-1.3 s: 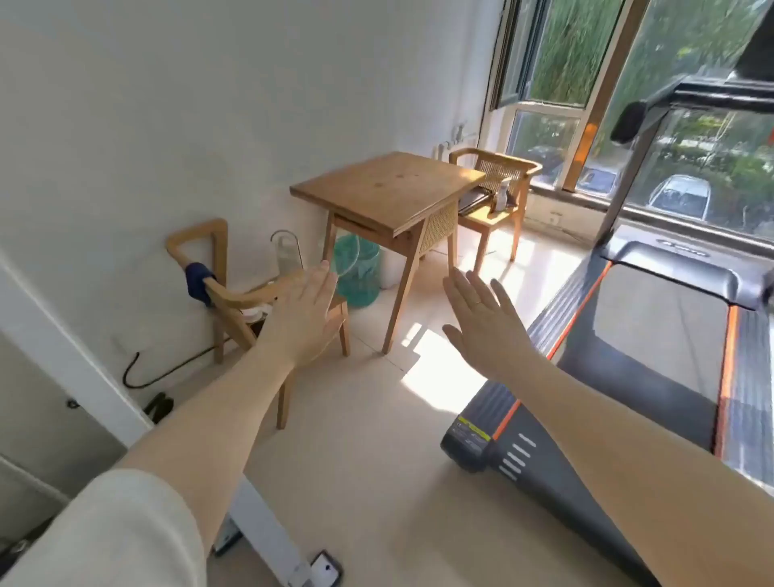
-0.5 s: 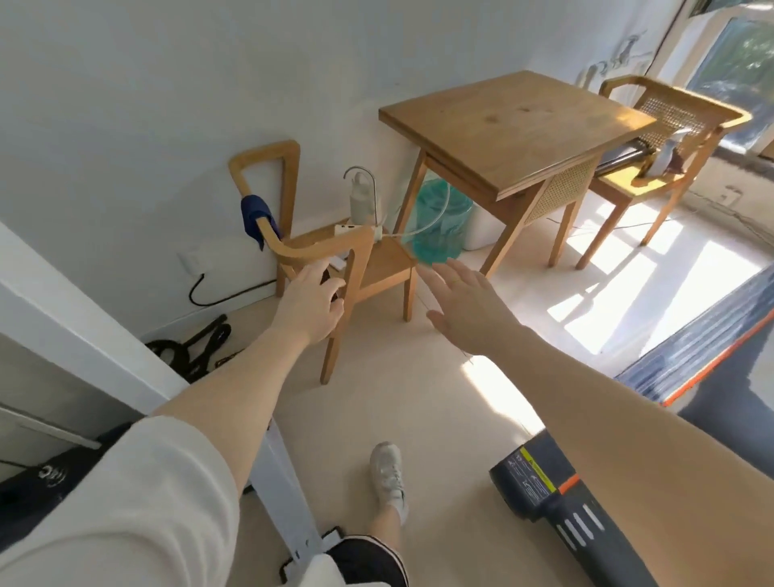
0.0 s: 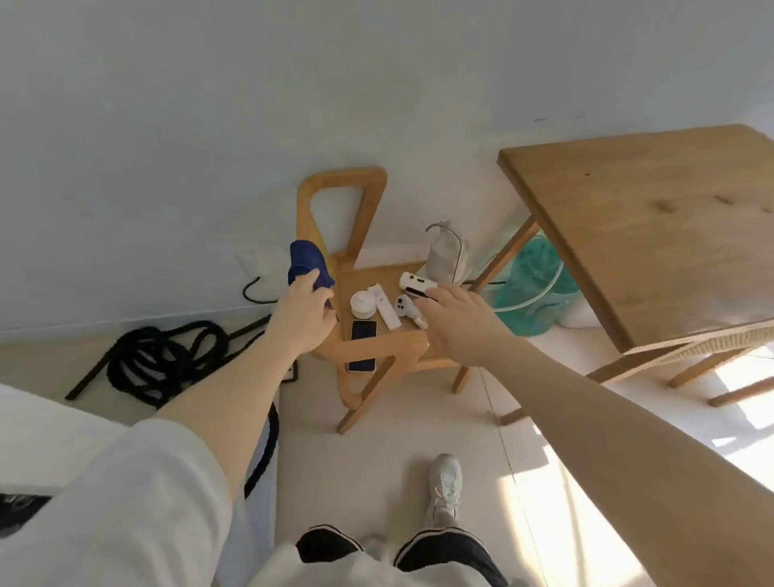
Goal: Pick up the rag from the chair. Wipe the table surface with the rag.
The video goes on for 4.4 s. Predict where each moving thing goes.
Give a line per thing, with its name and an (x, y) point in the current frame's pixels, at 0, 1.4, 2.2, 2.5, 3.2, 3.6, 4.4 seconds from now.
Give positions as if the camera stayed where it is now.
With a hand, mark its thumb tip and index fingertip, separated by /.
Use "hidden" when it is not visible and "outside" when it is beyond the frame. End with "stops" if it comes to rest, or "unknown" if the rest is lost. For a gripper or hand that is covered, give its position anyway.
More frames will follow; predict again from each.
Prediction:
blue cloth rag: (308, 264) (352, 230) (688, 230) (682, 204) (594, 151) (523, 174) (534, 166)
left hand: (332, 309)/(331, 298) (340, 191)/(349, 180) (702, 198)/(688, 202) (701, 175)/(700, 175) (576, 188)/(533, 181) (557, 198)/(516, 185) (561, 200)/(524, 168)
right hand: (430, 324)/(413, 294) (361, 213)/(350, 207) (721, 187)/(713, 186) (723, 169)/(707, 160) (614, 122)/(604, 112) (533, 181)/(516, 171) (540, 168)/(522, 172)

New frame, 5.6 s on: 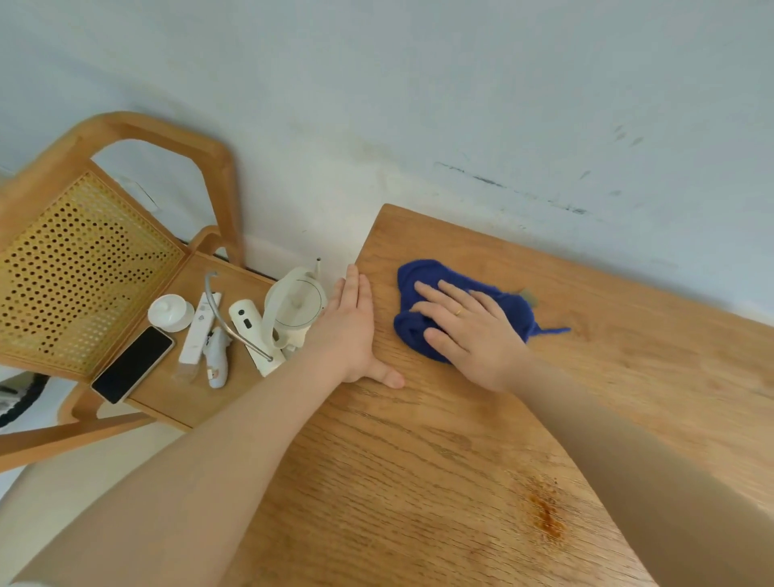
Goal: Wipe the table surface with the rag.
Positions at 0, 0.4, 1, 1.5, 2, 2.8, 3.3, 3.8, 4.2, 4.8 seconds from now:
blue cloth rag: (457, 310) (496, 251) (415, 250) (405, 242) (453, 276) (523, 270) (545, 285) (539, 340) (567, 306) (602, 302)
left hand: (409, 383)/(365, 267) (406, 384)/(363, 266) (405, 379)/(338, 279) (405, 373)/(340, 274) (407, 372)/(340, 276) (484, 401)/(398, 306) (478, 401)/(395, 308) (483, 401)/(396, 308) (481, 402)/(397, 307) (576, 407)/(496, 331)
right hand: (427, 330)/(407, 305) (462, 253)/(457, 234) (372, 258)/(367, 233) (370, 250)/(362, 226) (413, 288)/(407, 263) (484, 276)/(483, 245) (513, 290)/(506, 261) (513, 348)/(495, 310) (537, 306)/(533, 273) (572, 305)/(561, 273)

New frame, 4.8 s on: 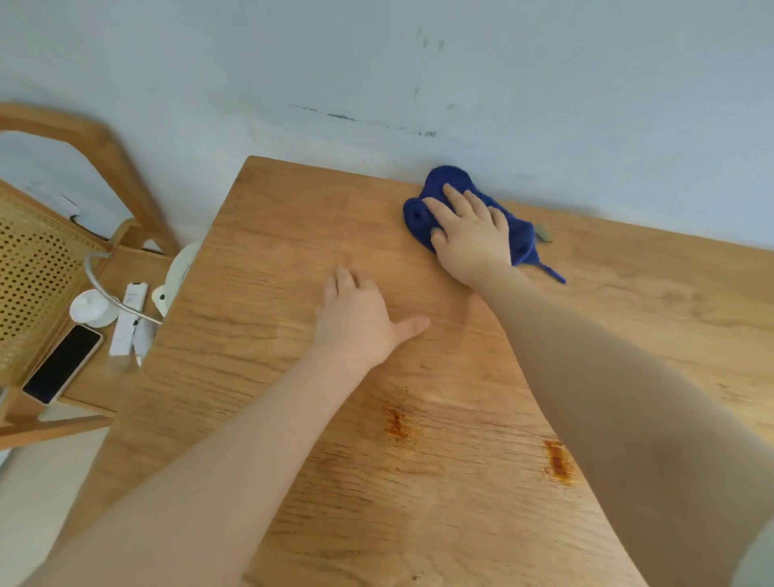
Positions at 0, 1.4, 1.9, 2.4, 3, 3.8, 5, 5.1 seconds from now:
blue cloth rag: (464, 220) (522, 303) (528, 283) (559, 239) (588, 241) (678, 330) (702, 331) (698, 289)
left hand: (426, 316)/(355, 260) (451, 341)/(362, 264) (449, 341)/(363, 266) (448, 338)/(360, 262) (516, 327)/(479, 271) (590, 381)/(510, 291) (580, 377)/(508, 288) (579, 377)/(515, 287)
right hand: (435, 227)/(426, 199) (487, 333)/(477, 308) (486, 298)/(486, 274) (521, 240)/(524, 218) (553, 248)/(545, 225) (655, 354)/(629, 339) (668, 352)/(631, 310) (656, 299)/(642, 263)

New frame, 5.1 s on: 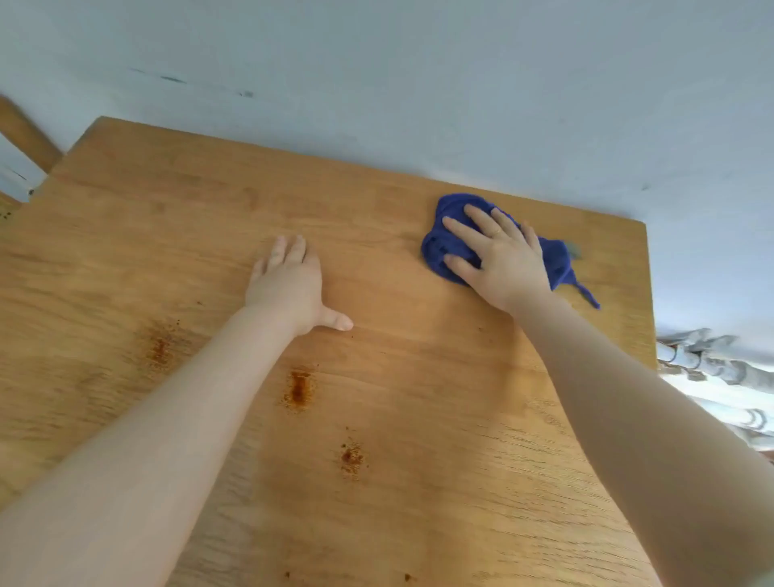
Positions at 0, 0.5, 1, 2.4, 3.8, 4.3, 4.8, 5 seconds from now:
blue cloth rag: (490, 244) (506, 315) (502, 299) (609, 288) (599, 381) (605, 419) (603, 443) (601, 481)
left hand: (353, 322)/(308, 238) (432, 330)/(368, 253) (437, 353)/(371, 274) (519, 389)/(495, 288) (529, 425)/(442, 308) (527, 423)/(444, 309) (502, 410)/(462, 335) (520, 548)/(480, 429)
right hand: (446, 253)/(446, 221) (465, 326)/(450, 292) (459, 304)/(460, 267) (569, 293)/(561, 257) (565, 402)/(543, 356) (573, 442)/(547, 393) (565, 467)/(555, 414) (571, 513)/(556, 454)

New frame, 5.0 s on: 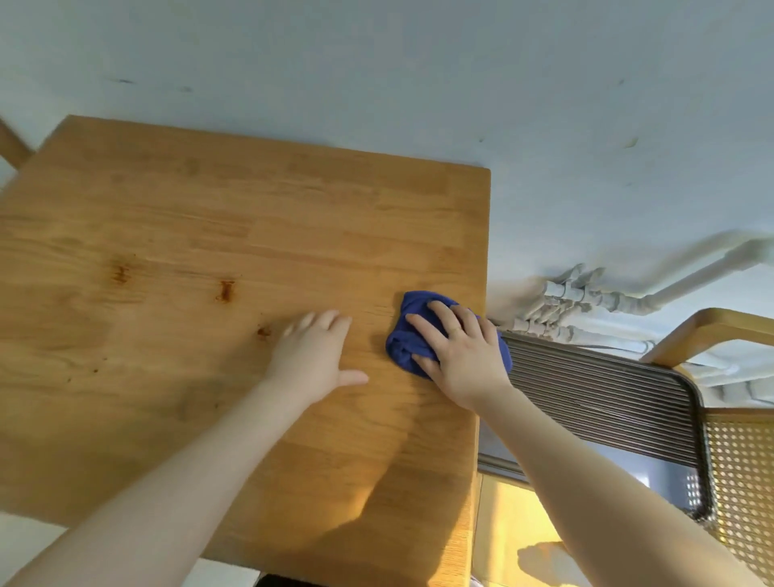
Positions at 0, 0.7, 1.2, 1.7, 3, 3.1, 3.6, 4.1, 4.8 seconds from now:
blue cloth rag: (443, 335) (436, 302) (431, 328) (416, 328) (348, 291) (324, 319) (300, 319) (293, 316) (231, 319)
left hand: (375, 370)/(352, 302) (372, 417)/(347, 326) (372, 416)/(347, 326) (372, 406)/(346, 318) (238, 387)/(196, 318) (237, 388)/(194, 317) (233, 385)/(183, 308) (232, 384)/(178, 310) (149, 328)/(127, 273)
right hand: (418, 354)/(418, 326) (404, 309)/(405, 277) (396, 331)/(400, 297) (381, 327)/(384, 298) (317, 292)/(322, 262) (294, 325)/(299, 292) (267, 334)/(264, 303) (263, 327)/(256, 293) (198, 327)/(194, 292)

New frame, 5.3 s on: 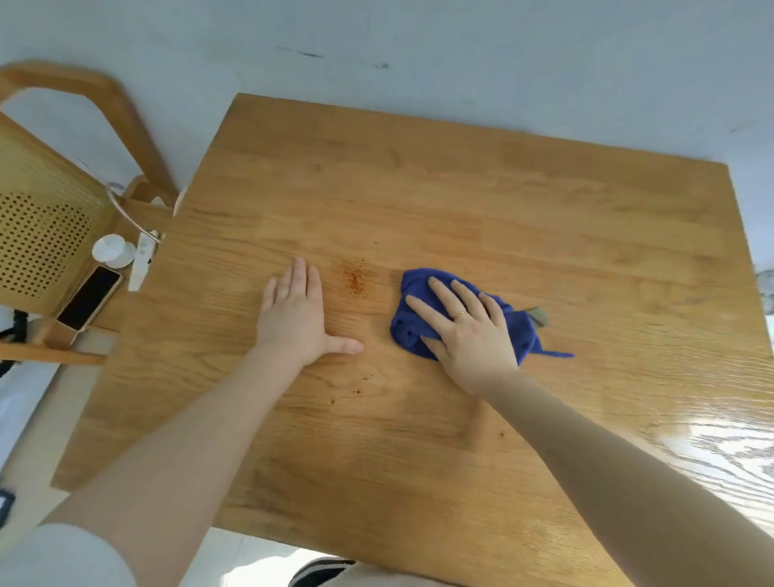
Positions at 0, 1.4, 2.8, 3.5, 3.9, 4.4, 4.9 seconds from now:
blue cloth rag: (457, 317) (430, 240) (351, 287) (323, 236) (283, 279) (259, 290) (253, 266)
left hand: (369, 345)/(310, 256) (369, 345)/(311, 256) (290, 317)/(265, 227) (227, 314)/(200, 232) (227, 313)/(199, 232) (224, 312)/(200, 234) (213, 303)/(193, 237)
right hand: (425, 334)/(412, 302) (398, 250)/(393, 219) (312, 304)/(306, 273) (289, 244)/(288, 214) (244, 294)/(244, 264) (224, 311)/(214, 284) (211, 289)/(214, 257)

